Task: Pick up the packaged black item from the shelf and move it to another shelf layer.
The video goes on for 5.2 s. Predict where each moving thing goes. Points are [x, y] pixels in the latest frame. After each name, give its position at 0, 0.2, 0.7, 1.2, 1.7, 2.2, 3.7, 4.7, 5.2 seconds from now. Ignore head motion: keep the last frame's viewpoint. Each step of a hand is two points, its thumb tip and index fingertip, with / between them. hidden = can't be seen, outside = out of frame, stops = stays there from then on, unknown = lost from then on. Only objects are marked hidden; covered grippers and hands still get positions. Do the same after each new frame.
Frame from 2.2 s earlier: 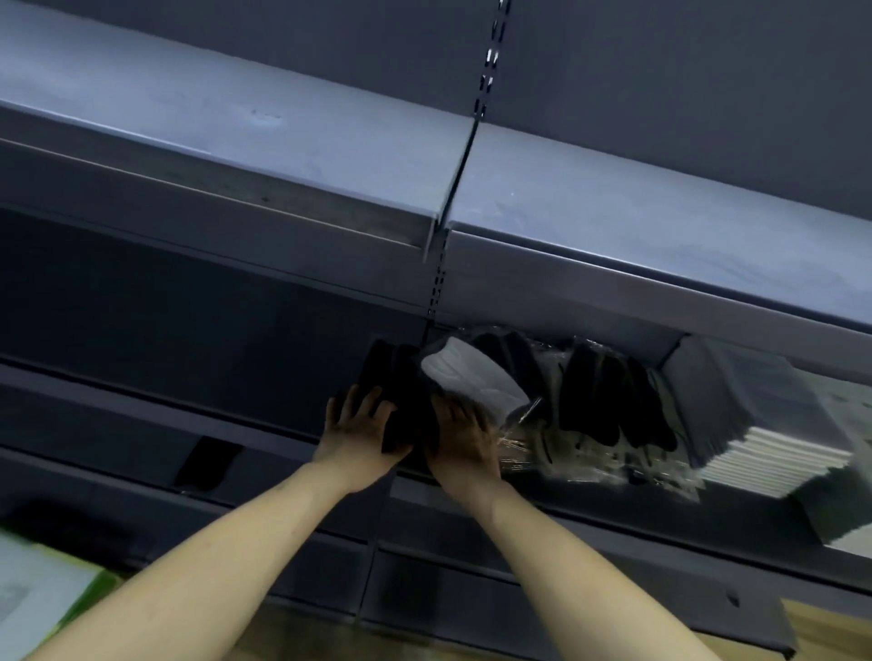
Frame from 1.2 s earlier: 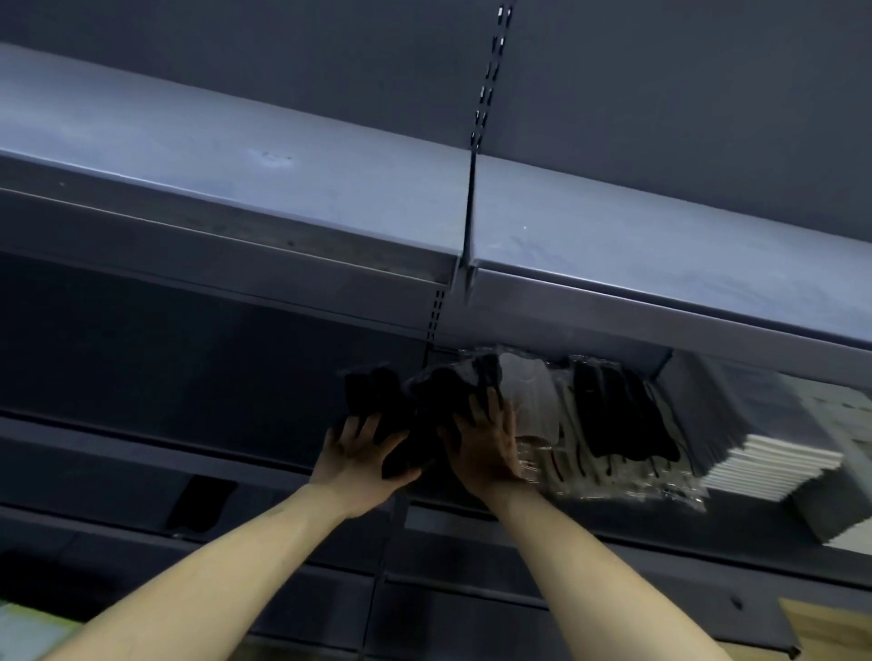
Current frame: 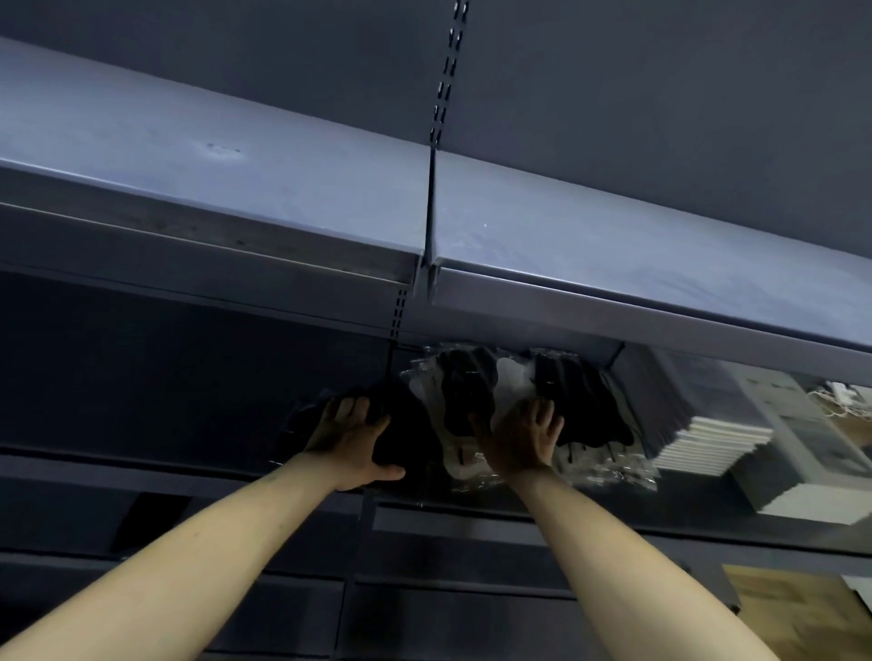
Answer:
stack of packaged black masks: [381, 429] [379, 432] [368, 436] [344, 443] [338, 431] [335, 425] [333, 432] [325, 451] [334, 453]
left hand: [403, 467]/[390, 407] [402, 466]/[386, 416] [387, 470]/[373, 422] [366, 470]/[358, 419] [319, 430]/[299, 420] [317, 438]/[311, 412] [314, 445]/[314, 423] [294, 504]/[296, 418] [296, 506]/[313, 402]
right hand: [476, 411]/[529, 392] [440, 418]/[468, 380] [419, 433]/[452, 385] [420, 405]/[426, 373] [368, 461]/[369, 416] [377, 437]/[381, 403] [368, 455]/[387, 410] [339, 504]/[368, 406] [340, 501]/[386, 409]

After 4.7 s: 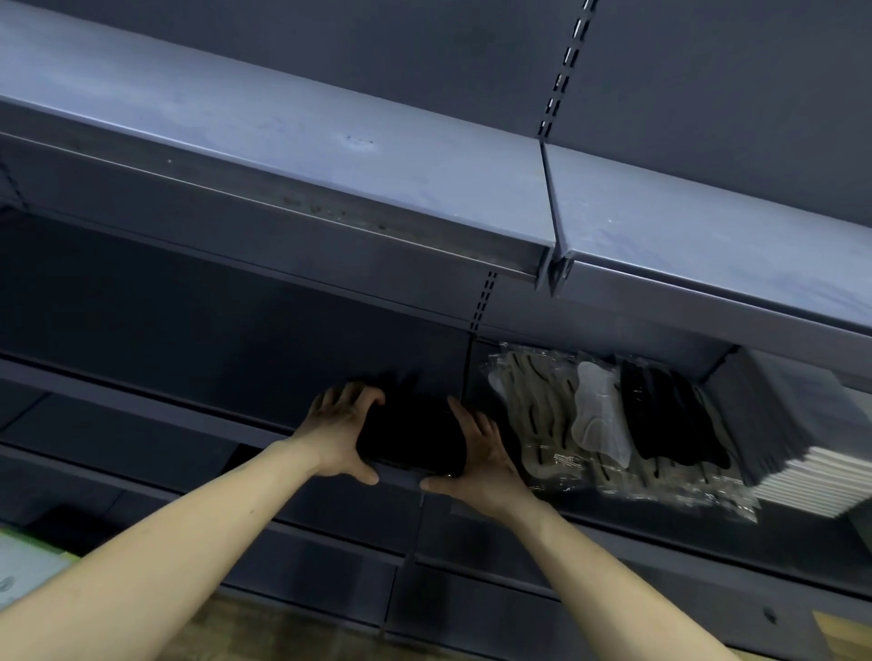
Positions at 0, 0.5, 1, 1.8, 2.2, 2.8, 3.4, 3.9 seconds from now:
stack of packaged black masks: [410, 431] [418, 434] [418, 442] [405, 461] [319, 494] outside hidden outside
left hand: [379, 477]/[384, 396] [381, 478]/[400, 383] [390, 486]/[407, 397] [360, 460]/[390, 413] [272, 493]/[296, 431] outside unknown
right hand: [421, 483]/[452, 393] [422, 480]/[468, 398] [415, 481]/[461, 406] [445, 512]/[446, 448] [385, 536]/[363, 471] outside outside outside

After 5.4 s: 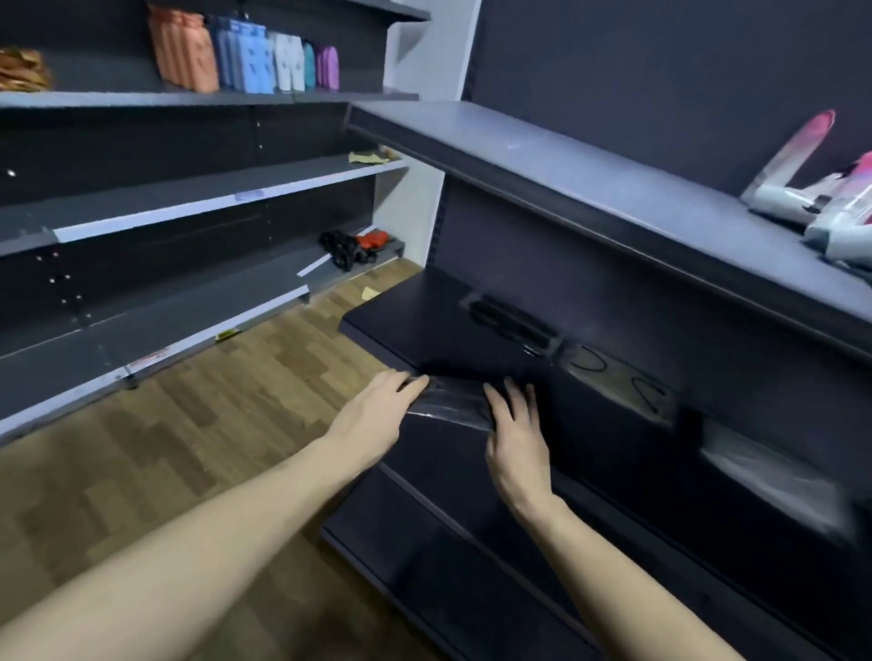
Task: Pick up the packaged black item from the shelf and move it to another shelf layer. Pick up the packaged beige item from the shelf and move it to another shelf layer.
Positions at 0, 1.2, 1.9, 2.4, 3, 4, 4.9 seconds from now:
stack of packaged black masks: [450, 402] [510, 312] [513, 315] [513, 315] hidden hidden hidden
left hand: [384, 407]/[423, 361] [491, 319]/[489, 292] [469, 334]/[475, 303] [569, 407]/[584, 393] outside unknown
right hand: [506, 433]/[490, 385] [515, 342]/[552, 313] [513, 355]/[539, 338] [594, 445]/[617, 431] outside unknown

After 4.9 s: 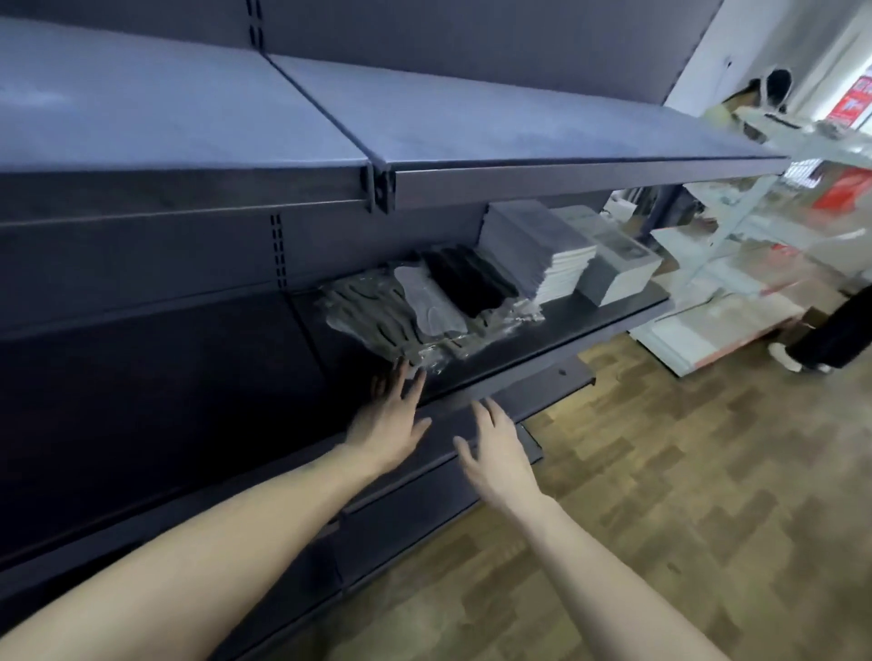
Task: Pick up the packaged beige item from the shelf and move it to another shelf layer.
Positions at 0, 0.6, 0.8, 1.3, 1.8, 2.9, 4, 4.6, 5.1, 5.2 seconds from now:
stack of packaged beige masks: [375, 320] [375, 320] [375, 320] [390, 322] [367, 316] [338, 361] [297, 404] [294, 402] [290, 413] [286, 413]
packaged white mask: [429, 301] [439, 285] [436, 300] [480, 274] [449, 284] stops
left hand: [429, 414]/[419, 364] [430, 369]/[414, 345] [436, 369]/[421, 357] [423, 386]/[411, 350] [351, 400]/[293, 366] [356, 405]/[290, 362] [311, 432]/[267, 393] [330, 458]/[271, 389] [313, 444]/[265, 388] [304, 439]/[265, 388]
right hand: [458, 435]/[476, 396] [430, 345]/[425, 315] [430, 359]/[424, 326] [432, 325]/[449, 295] [377, 360]/[369, 347] [366, 365]/[359, 338] [377, 343]/[375, 332] [321, 440]/[308, 358] [317, 433]/[310, 359] [315, 428]/[315, 363]

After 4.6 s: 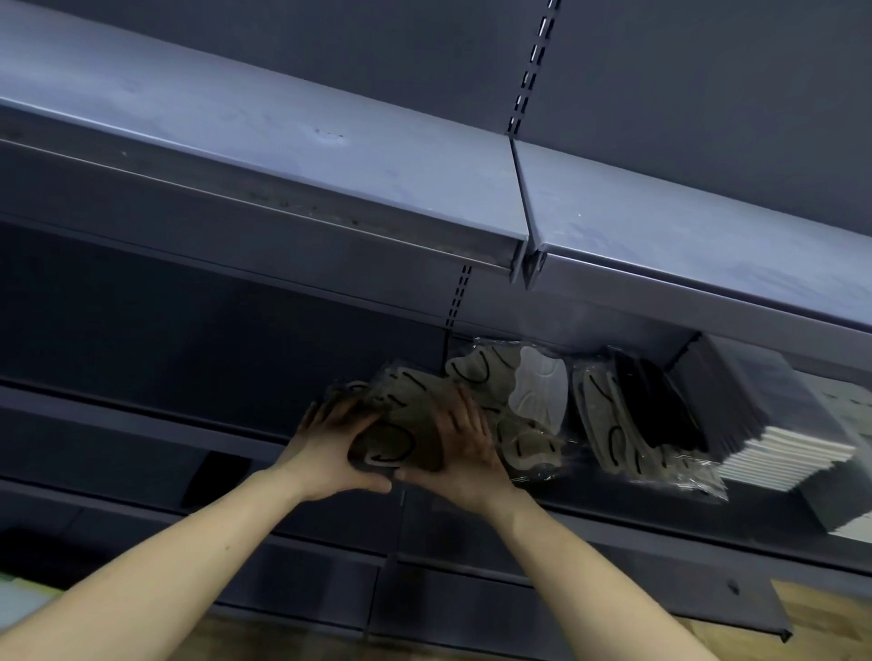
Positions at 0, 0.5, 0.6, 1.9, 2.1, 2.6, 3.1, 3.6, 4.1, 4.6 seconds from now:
stack of packaged beige masks: [399, 424] [392, 431] [390, 429] [397, 425] [397, 425] [405, 429] [401, 425] [385, 432] [378, 421] [401, 428]
packaged white mask: [540, 388] [540, 388] [540, 388] [540, 388] [540, 388] [572, 393] stops
left hand: [393, 490]/[387, 402] [388, 469]/[384, 398] [386, 460]/[384, 398] [371, 470]/[393, 390] [372, 467]/[395, 391] [376, 465]/[390, 405] [371, 462]/[384, 394] [337, 439]/[374, 374] [365, 462]/[363, 356] [367, 464]/[375, 391]
right hand: [397, 470]/[429, 393] [397, 461]/[431, 395] [399, 456]/[434, 400] [378, 456]/[433, 387] [401, 448]/[444, 394] [478, 422]/[522, 398] [456, 430]/[455, 408] [400, 469]/[411, 411] [377, 438]/[409, 394] [480, 412]/[498, 385]

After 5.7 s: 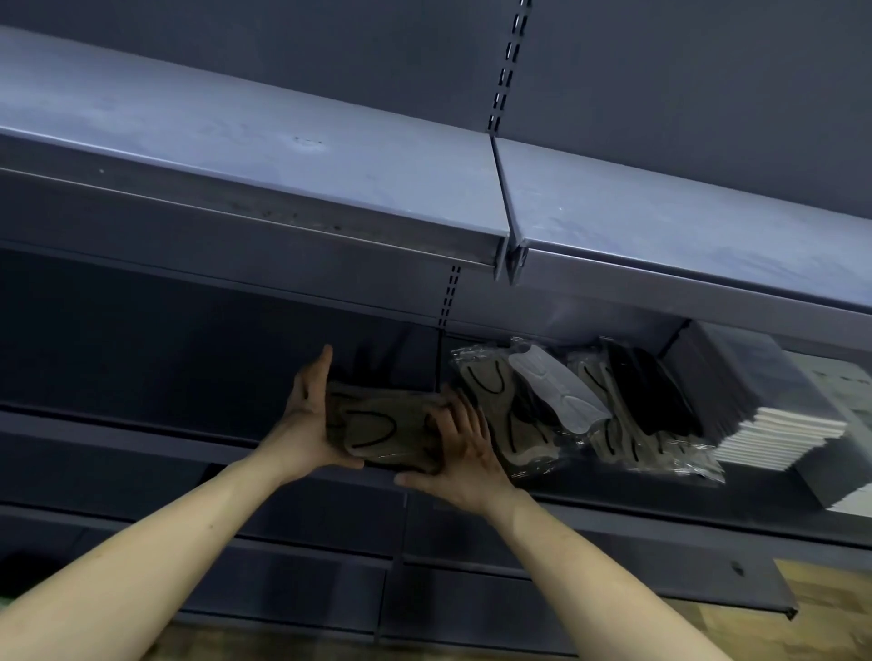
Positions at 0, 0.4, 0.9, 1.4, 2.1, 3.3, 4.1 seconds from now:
stack of packaged beige masks: [387, 428] [386, 423] [380, 423] [390, 430] [387, 428] [374, 474] outside
left hand: [369, 465]/[328, 344] [380, 454]/[377, 400] [360, 487]/[353, 395] [378, 493]/[391, 379] [351, 484]/[381, 381] [329, 475]/[374, 420] outside
right hand: [397, 473]/[423, 403] [393, 466]/[419, 398] [402, 479]/[420, 399] [395, 474]/[416, 394] [402, 481]/[430, 388] [424, 505]/[399, 455] outside/[133, 609]

